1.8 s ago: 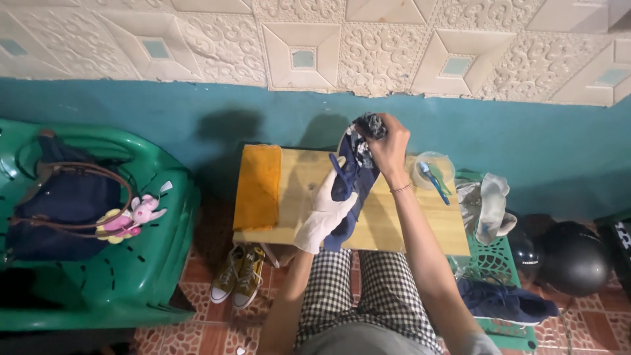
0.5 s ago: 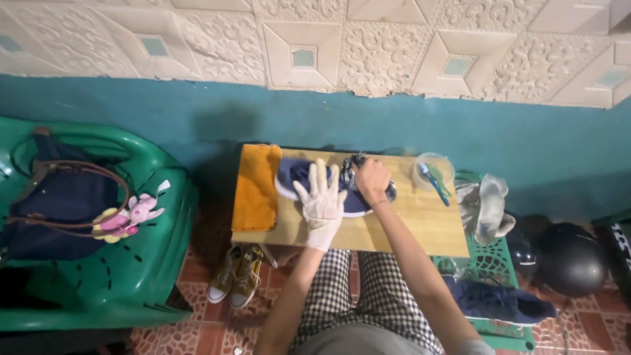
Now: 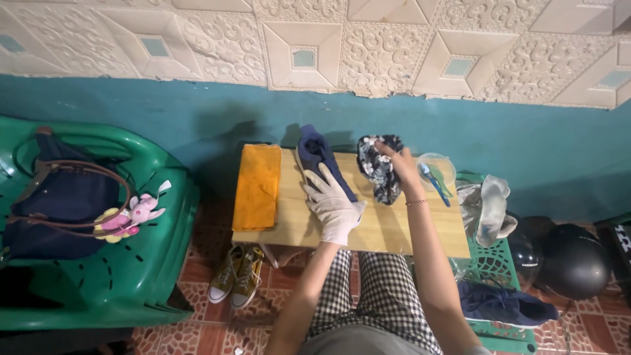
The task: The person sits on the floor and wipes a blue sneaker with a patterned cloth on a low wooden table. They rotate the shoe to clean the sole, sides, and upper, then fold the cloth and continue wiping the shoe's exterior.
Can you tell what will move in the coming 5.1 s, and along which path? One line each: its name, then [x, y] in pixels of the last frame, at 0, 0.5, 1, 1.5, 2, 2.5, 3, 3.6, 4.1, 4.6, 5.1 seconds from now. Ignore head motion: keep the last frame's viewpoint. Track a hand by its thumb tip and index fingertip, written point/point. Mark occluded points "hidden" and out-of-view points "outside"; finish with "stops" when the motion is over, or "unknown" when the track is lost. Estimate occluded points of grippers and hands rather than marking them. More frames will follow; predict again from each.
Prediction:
navy blue sneaker: [323, 170] [324, 193] [329, 177] [339, 171] [342, 196] [346, 187] [352, 184] [355, 180] [348, 187] stops
black and white patterned cloth: [380, 166] [351, 164] [346, 148] [342, 187] [362, 164] [360, 174] [341, 173] [336, 197] [354, 170] [367, 147] [361, 165]
left hand: [365, 204]/[320, 164] [326, 198]/[310, 167] [338, 198]/[314, 176] [333, 198]/[319, 175] [324, 181]/[314, 181] [355, 220]/[318, 179] [349, 224]/[319, 178] [348, 224]/[317, 178] [348, 221]/[316, 178] [348, 217]/[311, 176] [349, 216]/[314, 175]
right hand: [370, 143]/[389, 151] [355, 148]/[358, 145] [353, 151]/[350, 136] [335, 185]/[338, 173] [348, 178]/[350, 152] [350, 189]/[342, 163] [342, 191]/[364, 141] [340, 220]/[328, 205] [355, 187]/[346, 165] [377, 152]/[379, 134] [352, 178]/[350, 166]

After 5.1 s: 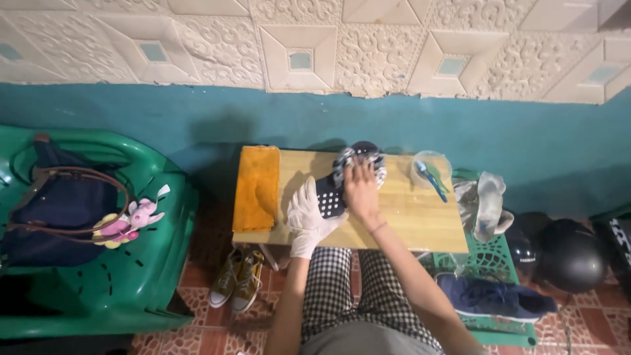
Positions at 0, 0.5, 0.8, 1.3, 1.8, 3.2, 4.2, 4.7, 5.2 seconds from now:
black and white patterned cloth: [357, 166] [359, 139] [354, 148] [373, 125] [357, 157] [326, 161] [318, 162] [351, 171] [350, 148]
right hand: [349, 179]/[346, 167] [362, 142]/[365, 133] [351, 154]/[356, 138] [372, 114]/[379, 114] [342, 161]/[356, 146] [310, 154]/[328, 158] [303, 159]/[322, 157] [319, 180]/[329, 165] [319, 154]/[339, 147]

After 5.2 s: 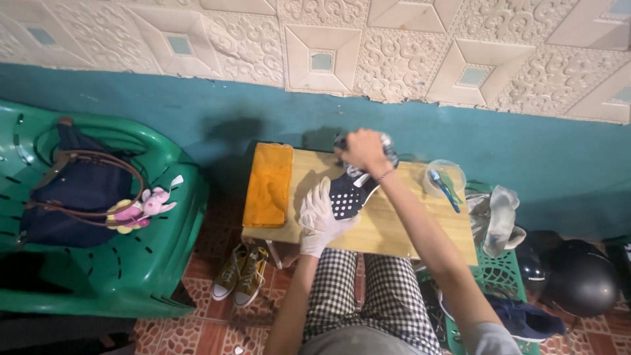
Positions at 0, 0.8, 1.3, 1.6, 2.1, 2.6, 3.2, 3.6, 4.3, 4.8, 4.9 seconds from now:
navy blue sneaker: [357, 183] [364, 181] [355, 175] [355, 173] [347, 173] [352, 175] [357, 193] [359, 189] [358, 194] stops
black and white patterned cloth: [365, 151] [392, 147] [344, 177] [345, 164] [366, 153] [361, 147] [354, 167] [368, 150] [373, 164] [363, 157] [330, 170]
left hand: [357, 219]/[325, 178] [361, 217]/[329, 177] [355, 212]/[323, 173] [343, 202]/[321, 178] [338, 199]/[322, 153] [340, 201]/[329, 155] [350, 181]/[334, 171] [350, 178]/[336, 175] [351, 184]/[335, 176] [353, 189]/[333, 173] [340, 185]/[327, 175]
right hand: [334, 154]/[353, 149] [367, 145]/[380, 141] [325, 186]/[333, 171] [321, 166]/[335, 161] [356, 154]/[367, 138] [359, 142]/[373, 145] [351, 163]/[362, 159] [368, 137]/[379, 148] [370, 156]/[384, 163] [367, 143]/[377, 155] [333, 162]/[342, 159]

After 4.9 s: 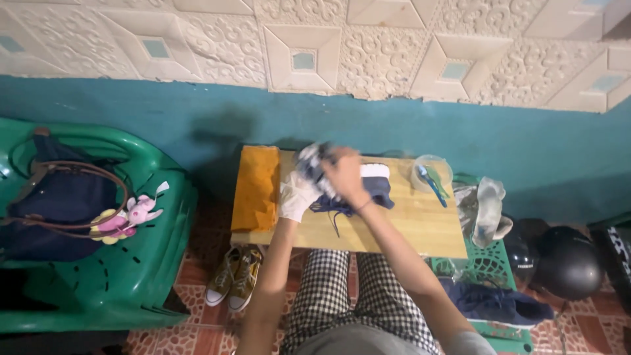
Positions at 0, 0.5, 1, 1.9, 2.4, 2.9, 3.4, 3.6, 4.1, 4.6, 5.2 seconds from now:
navy blue sneaker: [345, 190] [345, 187] [345, 188] [342, 188] [345, 183] [344, 180] [343, 175] [342, 178] [346, 179] [339, 191] [341, 178]
black and white patterned cloth: [317, 168] [372, 158] [321, 170] [336, 178] [376, 144] [340, 162] [350, 131] [357, 141] [357, 149] [342, 170] [360, 150]
left hand: [328, 183]/[315, 174] [340, 184]/[319, 170] [317, 185]/[305, 178] [322, 188]/[315, 170] [337, 170]/[322, 163] [346, 205]/[320, 165] [337, 207]/[316, 176] [338, 206]/[317, 175] [334, 218]/[317, 173] [343, 223]/[327, 183] [345, 213]/[322, 181]
right hand: [319, 160]/[329, 156] [371, 152]/[385, 152] [318, 167]/[334, 163] [346, 182]/[350, 162] [379, 133]/[387, 131] [327, 163]/[335, 150] [351, 119]/[358, 122] [344, 152]/[361, 129] [354, 141]/[365, 139] [334, 187]/[339, 163] [353, 135]/[365, 145]

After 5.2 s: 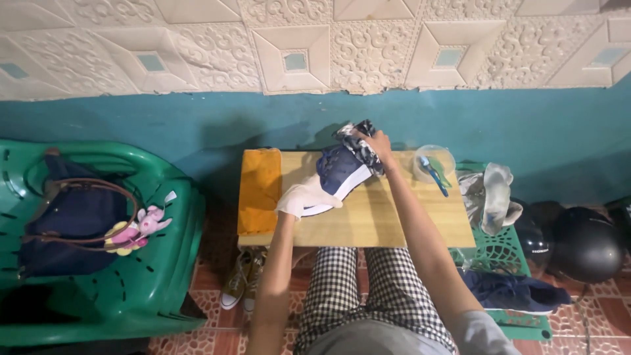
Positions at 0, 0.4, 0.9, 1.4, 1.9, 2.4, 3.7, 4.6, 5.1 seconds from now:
navy blue sneaker: [340, 175] [334, 182] [336, 172] [333, 170] [336, 178] [350, 178] [354, 197] [348, 191] [351, 196]
black and white patterned cloth: [361, 145] [344, 163] [365, 144] [361, 163] [344, 154] [369, 154] [344, 161] [370, 174] [372, 147]
left hand: [346, 209]/[322, 179] [337, 207]/[316, 185] [342, 208]/[321, 183] [340, 210]/[323, 183] [359, 205]/[337, 181] [337, 216]/[331, 174] [365, 186]/[353, 164] [344, 180]/[343, 167] [340, 169]/[332, 165]
right hand: [352, 131]/[366, 139] [336, 186]/[345, 159] [358, 132]/[366, 131] [354, 174]/[364, 159] [333, 157]/[347, 131] [369, 152]/[377, 145] [345, 161]/[352, 151] [373, 168]/[375, 165] [352, 135]/[358, 130]

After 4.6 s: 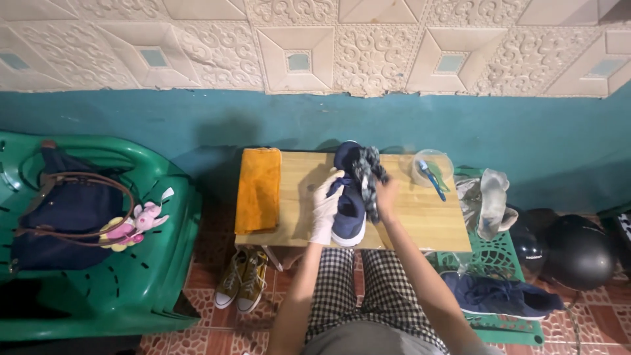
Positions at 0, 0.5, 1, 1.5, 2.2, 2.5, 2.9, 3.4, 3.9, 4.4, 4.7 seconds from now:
navy blue sneaker: [348, 195] [351, 200] [346, 211] [342, 183] [325, 155] [323, 159] [332, 169] [351, 200] [345, 197] [326, 166] [316, 171]
black and white patterned cloth: [370, 178] [374, 151] [378, 153] [376, 169] [368, 186] [366, 186] [366, 194] [390, 155] [379, 151] [359, 198] [372, 182]
left hand: [344, 184]/[343, 170] [341, 173]/[333, 169] [330, 185]/[327, 174] [326, 167]/[317, 169] [307, 154]/[303, 148] [314, 161]/[308, 150] [319, 168]/[315, 162] [337, 184]/[329, 175] [325, 195]/[320, 177] [301, 166]/[295, 155] [301, 165]/[298, 160]
right hand: [373, 173]/[375, 169] [354, 139]/[360, 134] [360, 147]/[359, 136] [352, 162]/[348, 161] [366, 173]/[362, 171] [368, 176]/[366, 183] [354, 170]/[357, 182] [388, 125]/[383, 128] [387, 133]/[375, 134] [354, 187]/[353, 186] [380, 162]/[385, 164]

